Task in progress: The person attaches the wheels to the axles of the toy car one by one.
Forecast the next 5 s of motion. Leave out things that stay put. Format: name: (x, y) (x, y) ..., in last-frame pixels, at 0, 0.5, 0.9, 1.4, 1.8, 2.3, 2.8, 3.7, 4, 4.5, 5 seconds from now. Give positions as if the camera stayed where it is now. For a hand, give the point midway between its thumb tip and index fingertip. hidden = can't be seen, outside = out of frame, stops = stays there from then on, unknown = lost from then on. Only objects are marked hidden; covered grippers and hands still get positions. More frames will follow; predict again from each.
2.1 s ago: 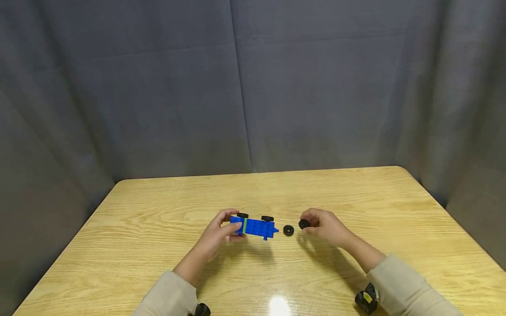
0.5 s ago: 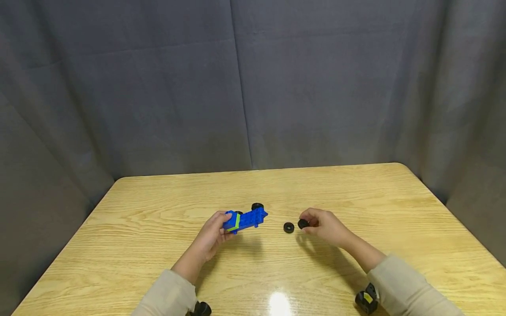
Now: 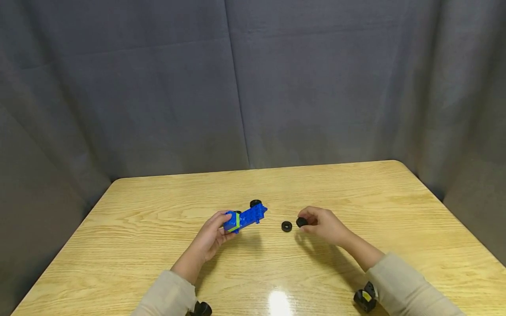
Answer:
blue toy car chassis: (245, 219) (245, 216) (246, 216) (250, 218) (253, 218) (254, 218) (255, 216) (260, 223) stops
black toy wheel: (301, 222) (295, 220) (290, 220) (287, 220) (285, 220) (287, 220) (289, 217) (285, 213) (285, 213) (283, 213) (281, 214)
left hand: (236, 211) (236, 210) (236, 211) (240, 213) (243, 213) (243, 214) (243, 214) (251, 219) (252, 216) stops
right hand: (297, 219) (291, 219) (286, 219) (283, 219) (282, 219) (284, 218) (286, 216) (283, 211) stops

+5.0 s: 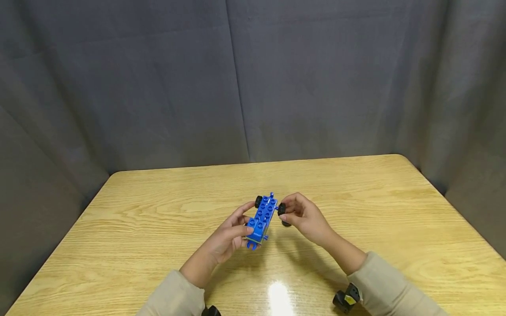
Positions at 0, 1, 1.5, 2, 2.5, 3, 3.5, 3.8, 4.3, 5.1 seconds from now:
blue toy car chassis: (262, 220) (264, 219) (266, 221) (266, 225) (269, 226) (269, 228) (268, 229) (268, 230) (267, 232) (271, 225)
left hand: (256, 211) (256, 211) (258, 213) (260, 215) (262, 218) (262, 220) (261, 221) (262, 222) (260, 225) (265, 218)

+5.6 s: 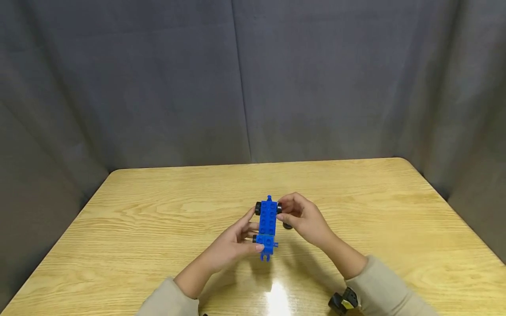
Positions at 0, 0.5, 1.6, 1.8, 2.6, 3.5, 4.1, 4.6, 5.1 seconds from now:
blue toy car chassis: (267, 227) (266, 226) (258, 217) (254, 219) (255, 216) (252, 213) (254, 210) (256, 210) (258, 214)
black toy wheel: (279, 208) (277, 207) (268, 199) (265, 201) (264, 198) (262, 194) (262, 192) (263, 192) (266, 195)
black toy wheel: (287, 226) (287, 226) (287, 226) (287, 226) (288, 224) (289, 215) (282, 217) (275, 222) (274, 224)
left hand: (261, 219) (258, 218) (251, 211) (248, 212) (248, 209) (244, 207) (248, 205) stops
right hand: (277, 206) (275, 206) (291, 216) (290, 217) (285, 220) (284, 213) (281, 214) (275, 217) (273, 220)

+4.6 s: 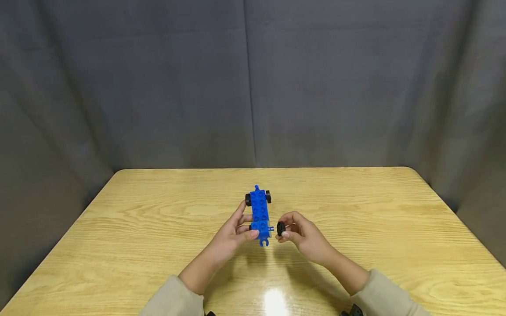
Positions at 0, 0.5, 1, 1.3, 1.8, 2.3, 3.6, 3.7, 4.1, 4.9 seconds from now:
blue toy car chassis: (260, 215) (263, 219) (264, 220) (265, 223) (267, 226) (265, 222) stops
black toy wheel: (268, 197) (271, 200) (273, 202) (275, 204) (277, 207) (275, 202) stops
black toy wheel: (281, 228) (279, 230) (280, 234) (280, 237) stops
left hand: (253, 210) (255, 213) (258, 214) (259, 215) stops
right hand: (280, 223) (277, 225) (279, 230) stops

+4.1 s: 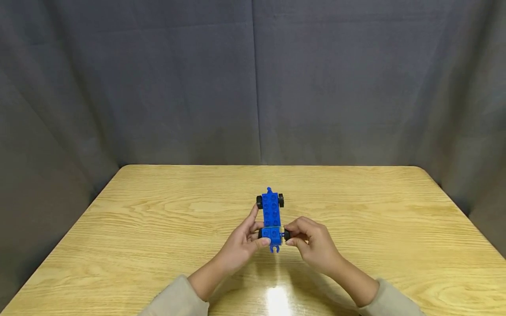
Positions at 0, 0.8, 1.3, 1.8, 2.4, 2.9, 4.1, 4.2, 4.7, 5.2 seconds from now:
blue toy car chassis: (271, 219) (273, 220) (275, 217) (277, 215) (274, 218) (276, 232) (278, 235) (278, 235) (278, 232) (278, 228)
black toy wheel: (281, 200) (282, 201) (285, 197) (288, 197) (286, 200) (295, 218) (299, 233) (300, 233) (298, 236) (296, 235)
black toy wheel: (287, 235) (288, 236) (287, 233) (288, 230) (282, 234) (280, 253) (271, 253) (271, 253) (267, 247) (265, 240)
right hand: (284, 232) (285, 233) (284, 230) (285, 227) (287, 226) (299, 214) (298, 215) stops

